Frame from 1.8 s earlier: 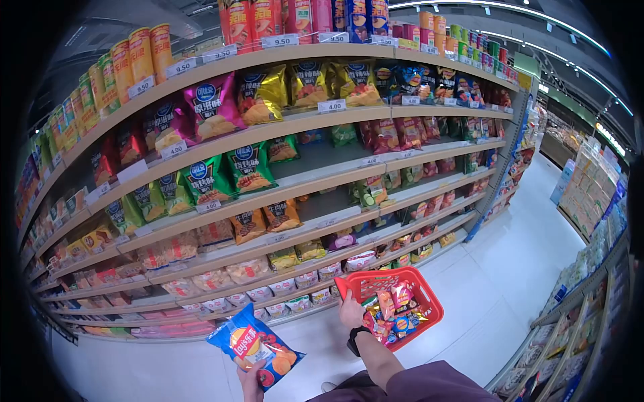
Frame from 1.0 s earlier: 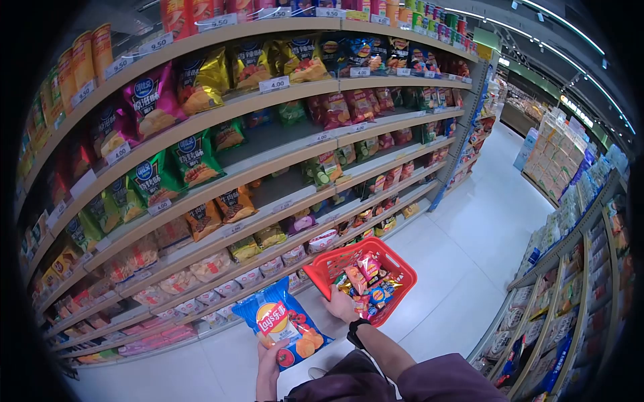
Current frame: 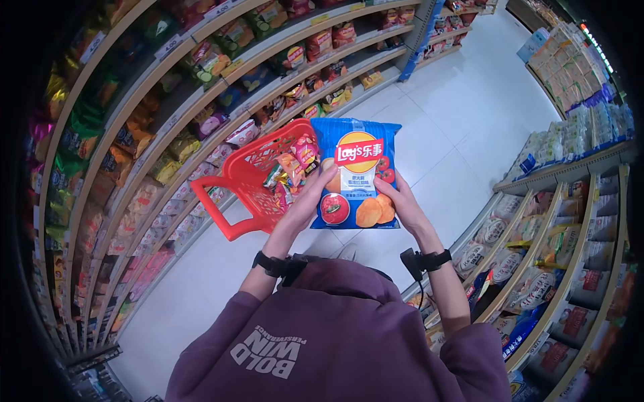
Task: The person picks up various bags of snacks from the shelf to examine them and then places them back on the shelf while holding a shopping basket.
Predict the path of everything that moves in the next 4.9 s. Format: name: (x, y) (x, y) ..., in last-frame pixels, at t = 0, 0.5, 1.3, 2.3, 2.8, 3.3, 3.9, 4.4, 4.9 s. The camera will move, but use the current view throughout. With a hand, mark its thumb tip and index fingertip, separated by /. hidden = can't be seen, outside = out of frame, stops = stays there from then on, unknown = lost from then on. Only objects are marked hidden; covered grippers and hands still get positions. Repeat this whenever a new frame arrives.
blue Lay's chip bag: (356, 175) (378, 150) (404, 72) outside outside (375, 1) (363, 14) (383, 7) (419, 8)
left hand: (333, 169)/(339, 165) (375, 168)/(371, 150) (405, 75)/(392, 79) outside outside (384, 0)/(371, 1) (371, 18)/(361, 19) (384, 5)/(373, 12) (414, 2)/(407, 11)
right hand: (376, 179)/(375, 166) (385, 169)/(381, 152) (409, 75)/(406, 72) outside outside (389, 5)/(379, 7) (378, 12)/(366, 16) (393, 3)/(386, 9) (427, 3)/(421, 8)

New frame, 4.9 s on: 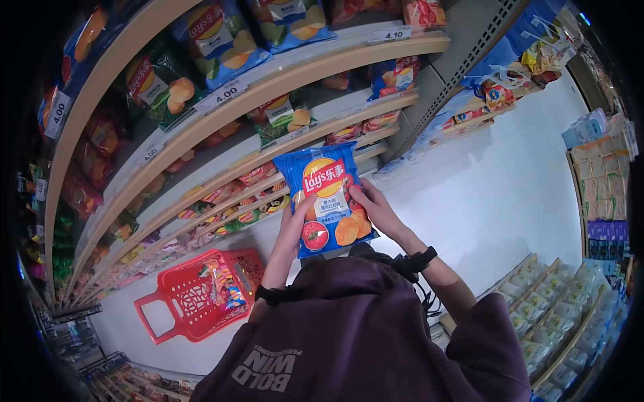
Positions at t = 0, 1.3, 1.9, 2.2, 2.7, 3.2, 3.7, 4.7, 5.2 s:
blue Lay's chip bag: (327, 199) (305, 218) (307, 217) (308, 221) (308, 225) (311, 222) (313, 222) (324, 210) (336, 206)
left hand: (310, 196)/(309, 193) (291, 223)/(286, 222) (294, 222)/(288, 220) (295, 227)/(289, 223) (296, 232)/(291, 229) (299, 228)/(294, 225) (300, 229)/(294, 227) (311, 216)/(306, 212) (323, 204)/(311, 200)
right hand: (351, 190)/(347, 182) (336, 66)/(341, 66) (332, 74)/(339, 64) (335, 74)/(342, 60) (335, 72)/(342, 54) (334, 68)/(341, 52) (331, 65)/(338, 50) (337, 173)/(331, 164) (355, 213)/(343, 177)

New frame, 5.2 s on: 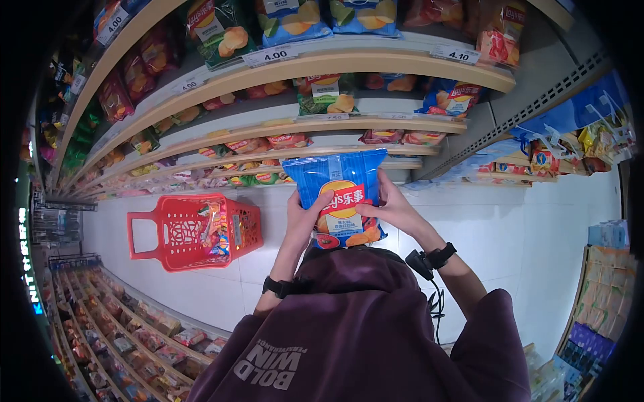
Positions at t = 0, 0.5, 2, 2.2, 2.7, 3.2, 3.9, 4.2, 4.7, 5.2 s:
blue Lay's chip bag: (340, 199) (361, 171) (397, 102) (398, 97) (393, 93) (393, 96) (391, 93) (391, 94) (395, 93) (397, 95)
left hand: (328, 191)/(321, 184) (355, 208)/(343, 183) (379, 111)/(366, 95) (373, 94)/(365, 83) (378, 101)/(362, 90) (379, 90)/(371, 80) (383, 100)/(372, 84) (385, 101)/(365, 89) (388, 100)/(371, 84) (376, 122)/(393, 97)
right hand: (354, 212)/(359, 175) (371, 189)/(389, 165) (407, 108)/(421, 92) (409, 96)/(425, 86) (409, 104)/(422, 93) (409, 90)/(421, 87) (400, 109)/(393, 96) (402, 112)/(397, 97) (393, 120)/(393, 94) (401, 132)/(398, 113)

